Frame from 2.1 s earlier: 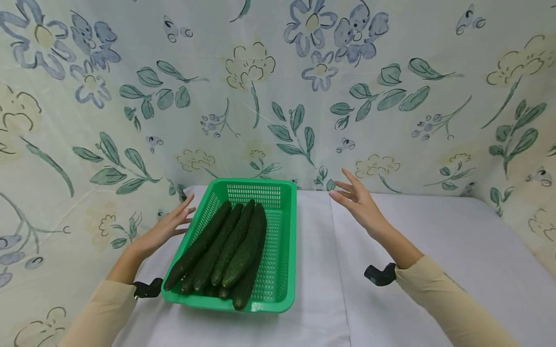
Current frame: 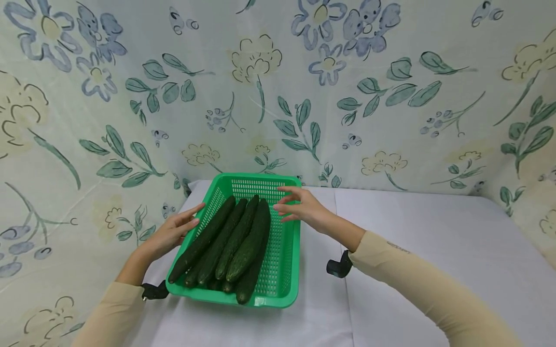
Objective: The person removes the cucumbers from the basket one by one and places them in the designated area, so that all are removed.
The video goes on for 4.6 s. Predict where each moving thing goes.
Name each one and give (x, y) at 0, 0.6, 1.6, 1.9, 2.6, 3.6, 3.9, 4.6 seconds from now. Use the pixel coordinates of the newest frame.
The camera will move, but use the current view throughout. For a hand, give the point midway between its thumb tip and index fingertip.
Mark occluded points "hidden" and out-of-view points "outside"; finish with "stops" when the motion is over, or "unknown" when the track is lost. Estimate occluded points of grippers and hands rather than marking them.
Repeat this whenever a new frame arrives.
dark green cucumber: (252, 242) (252, 242) (250, 242) (251, 242) (251, 241) (258, 235) (265, 233) (288, 231)
right hand: (281, 197) (268, 210) (258, 216) (257, 216) (258, 214) (265, 204) (271, 201) (290, 199)

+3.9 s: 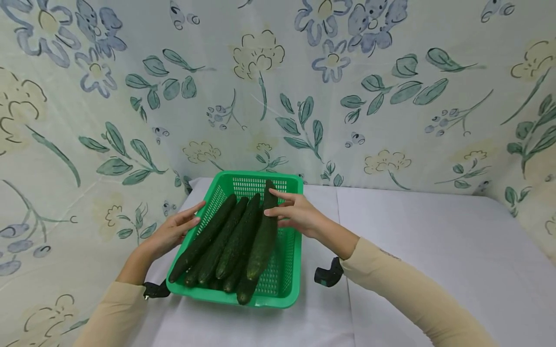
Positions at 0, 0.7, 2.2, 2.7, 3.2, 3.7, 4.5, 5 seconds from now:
dark green cucumber: (267, 232) (289, 230) (324, 241) (326, 247) stops
right hand: (272, 200) (292, 198) (326, 215) (328, 223) (326, 225) (325, 225) (322, 227) (328, 226)

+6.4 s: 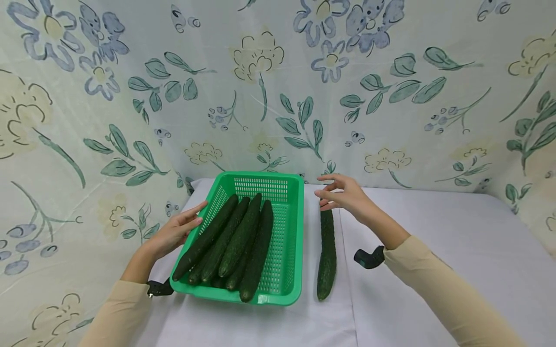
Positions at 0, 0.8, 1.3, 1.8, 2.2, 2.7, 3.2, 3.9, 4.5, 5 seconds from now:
right hand: (321, 186) (281, 181) (262, 188) (252, 200) (252, 205) (248, 210) stops

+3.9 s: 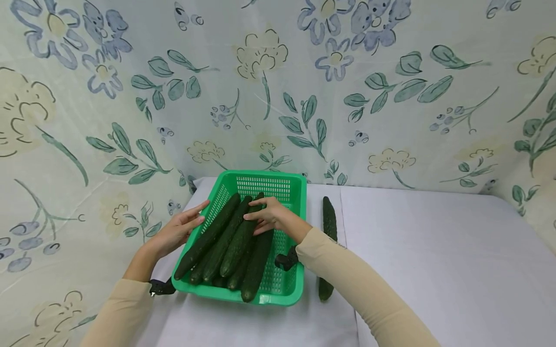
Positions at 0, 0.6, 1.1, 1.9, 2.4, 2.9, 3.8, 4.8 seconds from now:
dark green cucumber: (242, 234) (243, 234) (243, 234) (244, 230) (245, 224) (253, 218) (288, 212) (328, 226)
right hand: (250, 211) (250, 210) (251, 209) (252, 205) (254, 199) (262, 191) (295, 184) (332, 197)

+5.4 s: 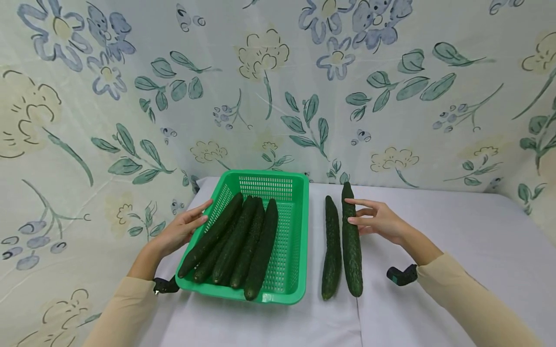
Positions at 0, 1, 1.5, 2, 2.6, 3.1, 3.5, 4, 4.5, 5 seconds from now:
dark green cucumber: (351, 238) (354, 249) stops
right hand: (353, 210) (354, 224) (354, 225) (358, 226) (359, 206) (342, 188) (320, 179) (296, 178) (279, 189) (272, 204)

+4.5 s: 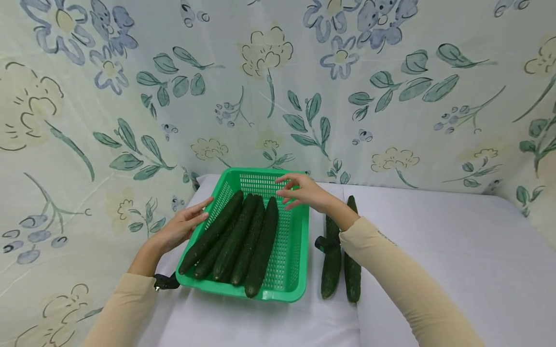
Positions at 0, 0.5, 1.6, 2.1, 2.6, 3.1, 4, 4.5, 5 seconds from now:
long dark green cucumber: (266, 246) (266, 246) (265, 245) (265, 246) (263, 247) (263, 242) (273, 236) (285, 237) (303, 235)
right hand: (281, 188) (273, 203) (269, 219) (268, 223) (266, 223) (266, 217) (276, 206) (286, 205) (305, 202)

